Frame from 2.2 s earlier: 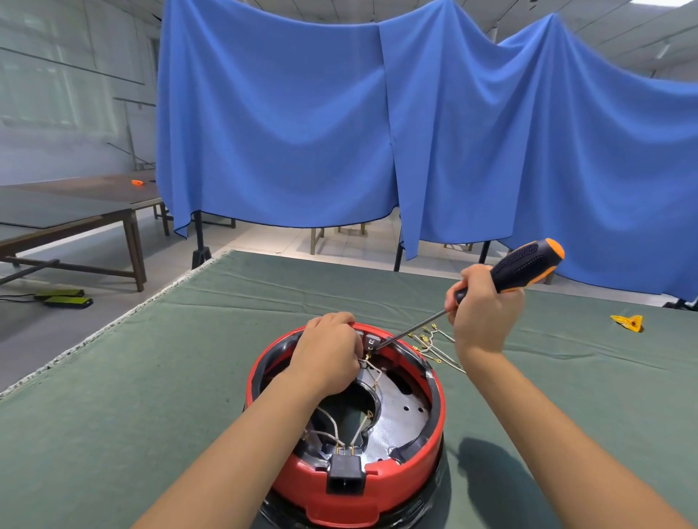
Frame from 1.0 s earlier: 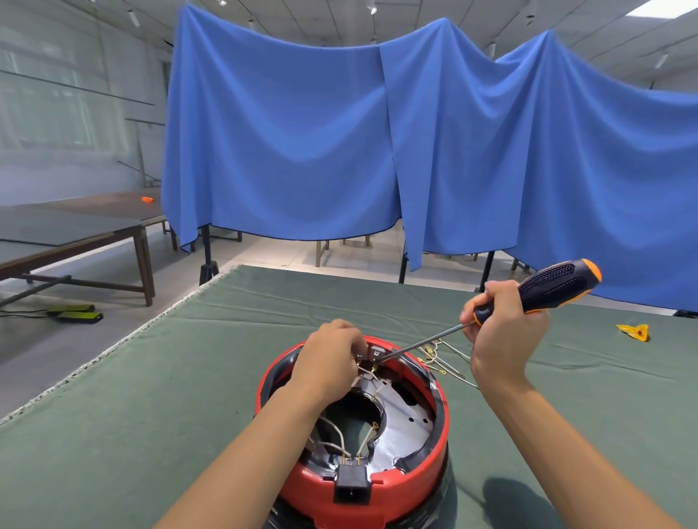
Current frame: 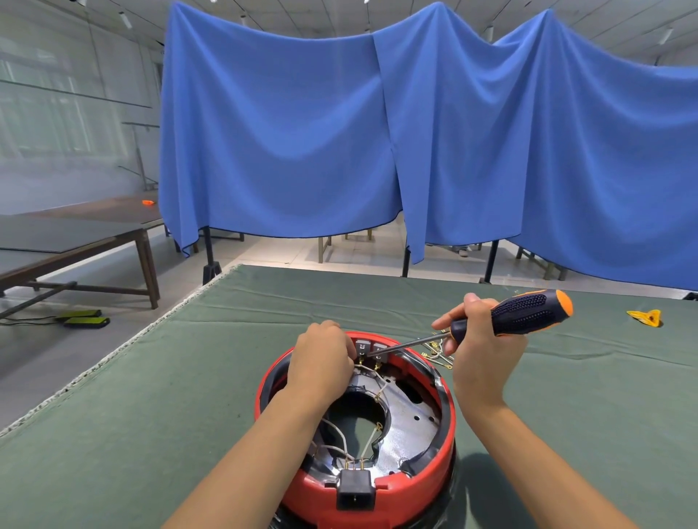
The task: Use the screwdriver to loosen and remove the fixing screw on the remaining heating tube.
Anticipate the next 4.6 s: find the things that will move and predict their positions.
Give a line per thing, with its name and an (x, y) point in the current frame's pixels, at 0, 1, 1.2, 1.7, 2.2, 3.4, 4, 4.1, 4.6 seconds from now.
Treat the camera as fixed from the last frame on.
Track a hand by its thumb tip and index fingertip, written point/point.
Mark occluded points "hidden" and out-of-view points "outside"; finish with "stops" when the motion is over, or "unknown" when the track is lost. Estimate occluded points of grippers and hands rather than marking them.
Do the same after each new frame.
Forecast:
black and orange screwdriver: (480, 325) (453, 273) (465, 290) (463, 289) (457, 281) (444, 272) (447, 276) (452, 277) (457, 298)
right hand: (466, 298)/(451, 319) (443, 256)/(446, 272) (453, 273)/(442, 293) (451, 274)/(445, 293) (450, 262)/(445, 279) (432, 256)/(436, 274) (442, 254)/(448, 271) (444, 257)/(448, 274) (440, 279)/(444, 302)

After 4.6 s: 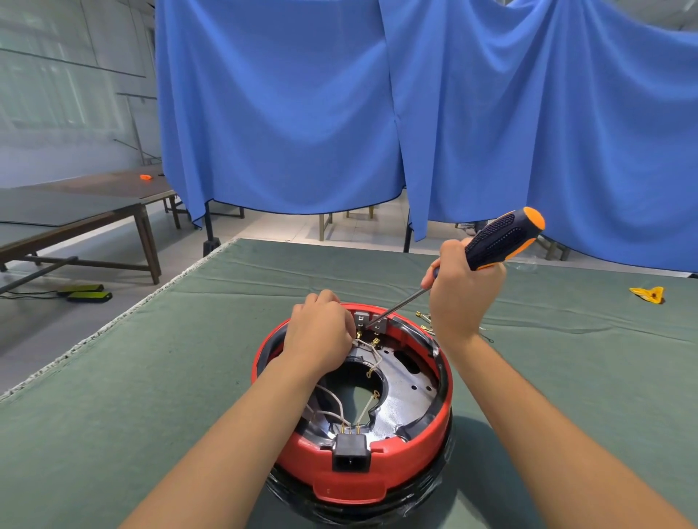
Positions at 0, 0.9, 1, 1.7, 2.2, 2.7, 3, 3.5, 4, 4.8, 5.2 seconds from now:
black and orange screwdriver: (458, 265) (488, 253) (487, 256) (456, 279) (451, 276) (438, 243) (428, 236) (458, 249) (442, 264) (428, 235) (426, 232)
left hand: (341, 320)/(358, 328) (323, 314)/(338, 310) (316, 315)/(326, 306) (312, 313)/(319, 300) (315, 310)/(324, 297) (316, 312)/(326, 299) (316, 313)/(326, 301) (319, 313)/(331, 294) (322, 316)/(337, 294) (321, 316)/(335, 306) (321, 316)/(336, 303)
right hand: (441, 247)/(445, 269) (471, 234)/(474, 258) (473, 235)/(468, 262) (444, 260)/(427, 281) (437, 262)/(424, 278) (432, 227)/(426, 240) (422, 219)/(418, 235) (444, 233)/(437, 254) (426, 248)/(413, 262) (419, 218)/(419, 234) (416, 216)/(416, 229)

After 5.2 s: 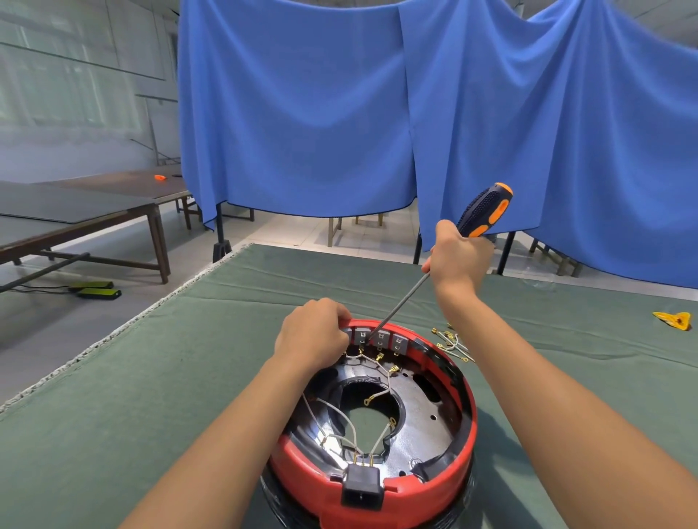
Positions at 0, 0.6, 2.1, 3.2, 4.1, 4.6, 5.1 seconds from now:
black and orange screwdriver: (450, 249) (480, 270) (451, 255) (481, 261) (491, 288) (486, 297) (483, 298)
right hand: (440, 232)/(440, 246) (466, 246)/(455, 269) (443, 233)/(446, 250) (464, 241)/(459, 265) (478, 267)/(464, 286) (474, 276)/(469, 293) (471, 276)/(469, 291)

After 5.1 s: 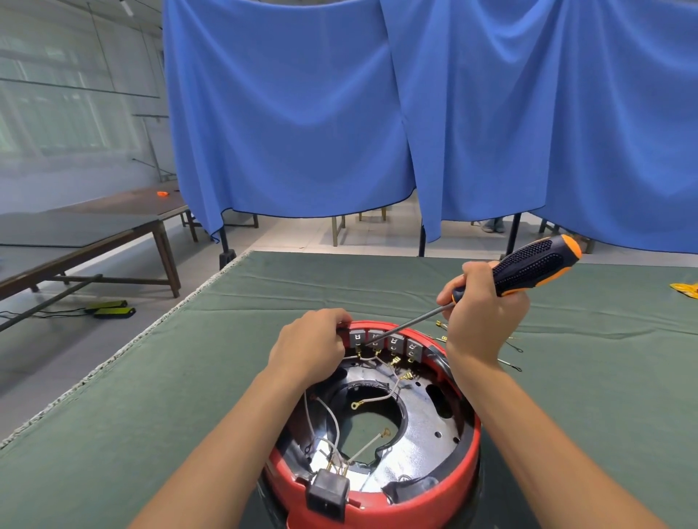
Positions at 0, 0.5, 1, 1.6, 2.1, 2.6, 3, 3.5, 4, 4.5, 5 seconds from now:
black and orange screwdriver: (478, 288) (452, 270) (437, 244) (467, 260) (479, 283) (471, 286) (447, 252) (474, 284) (495, 294) (495, 291) (507, 291)
round red and black appliance base: (371, 434) (373, 430) (376, 431) (372, 431) (373, 432) (374, 430) (376, 432) (374, 430) (367, 437) (376, 437) (331, 440)
left hand: (332, 332)/(353, 314) (331, 332)/(355, 318) (332, 332)/(357, 316) (332, 331)/(354, 315) (333, 330)/(354, 313) (333, 333)/(355, 316) (333, 333)/(356, 317) (335, 334)/(348, 315) (312, 324)/(311, 309) (298, 355)/(303, 345) (323, 332)/(332, 315)
right hand: (465, 266)/(462, 281) (437, 249)/(435, 273) (429, 224)/(426, 234) (453, 238)/(461, 257) (464, 259)/(452, 280) (458, 263)/(451, 283) (427, 236)/(438, 255) (457, 263)/(458, 283) (483, 262)/(472, 290) (487, 255)/(482, 285) (501, 255)/(494, 286)

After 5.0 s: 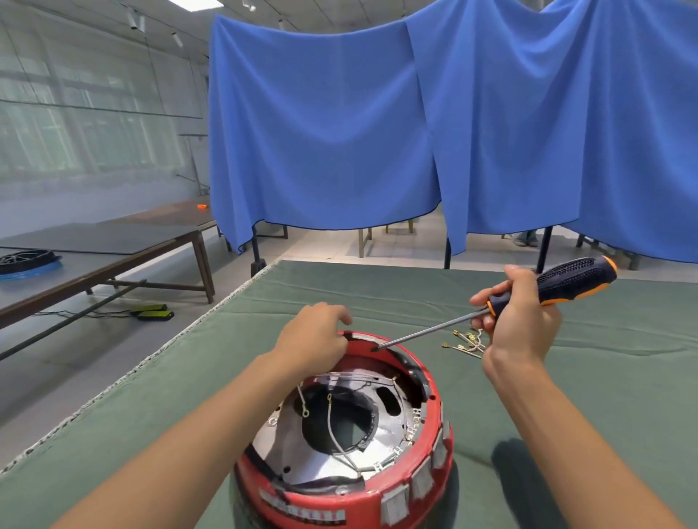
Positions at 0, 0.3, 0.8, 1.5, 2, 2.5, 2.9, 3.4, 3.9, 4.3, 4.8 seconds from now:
black and orange screwdriver: (510, 301) (481, 306) (438, 278) (490, 296) (507, 322) (514, 358) (512, 361) (511, 358) (507, 344) (506, 350) (503, 363)
round red and black appliance base: (345, 436) (347, 439) (360, 455) (363, 453) (364, 444) (367, 444) (366, 446) (366, 445) (367, 447) (362, 447) (354, 444)
left hand: (340, 335)/(349, 320) (304, 353)/(312, 339) (329, 340)/(355, 344) (332, 340)/(346, 341) (351, 332)/(365, 331) (356, 335)/(365, 332) (355, 336)/(364, 333) (356, 336)/(368, 334) (355, 336)/(369, 334) (354, 337)/(366, 337) (351, 340)/(364, 338)
right hand: (506, 266)/(497, 296) (477, 269)/(463, 304) (431, 280)/(423, 270) (483, 267)/(485, 292) (506, 294)/(507, 316) (515, 336)/(518, 353) (512, 339)/(513, 355) (510, 338)/(513, 355) (507, 324)/(514, 339) (507, 327)/(511, 344) (506, 342)/(506, 356)

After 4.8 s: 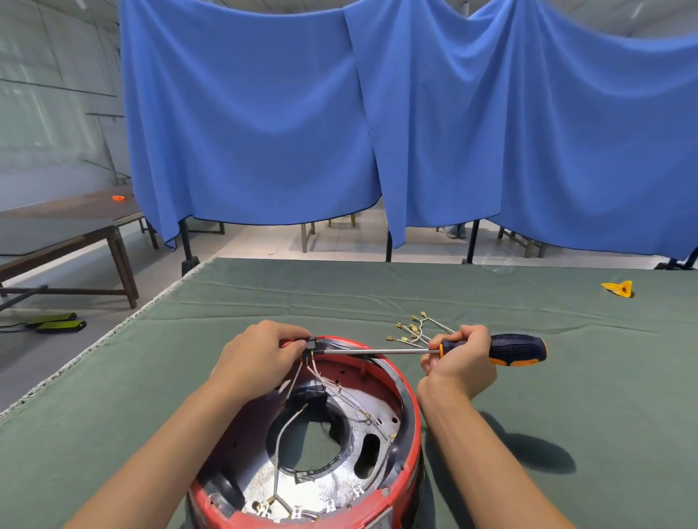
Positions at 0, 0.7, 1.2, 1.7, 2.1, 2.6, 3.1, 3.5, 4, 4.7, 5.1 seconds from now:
black and orange screwdriver: (450, 350) (445, 327) (452, 325) (449, 339) (449, 332) (442, 323) (439, 318) (439, 321) (434, 334) (432, 315) (382, 310)
round red and black appliance base: (306, 447) (308, 442) (311, 445) (312, 446) (314, 445) (311, 443) (316, 443) (316, 442) (314, 443) (318, 443) (320, 441)
left hand: (301, 339)/(314, 335) (305, 336)/(318, 333) (303, 339)/(313, 331) (301, 338)/(310, 330) (301, 337)/(313, 331) (300, 339)/(311, 333) (290, 344)/(311, 338) (288, 341)/(308, 338) (288, 343)/(308, 343) (293, 339)/(300, 338) (292, 339)/(301, 340)
right hand: (453, 330)/(453, 343) (448, 309)/(451, 320) (455, 303)/(455, 319) (451, 316)/(453, 329) (452, 310)/(453, 324) (446, 302)/(450, 316) (442, 292)/(439, 311) (442, 296)/(441, 313) (432, 313)/(433, 324) (428, 283)/(416, 311) (402, 330)/(358, 315)

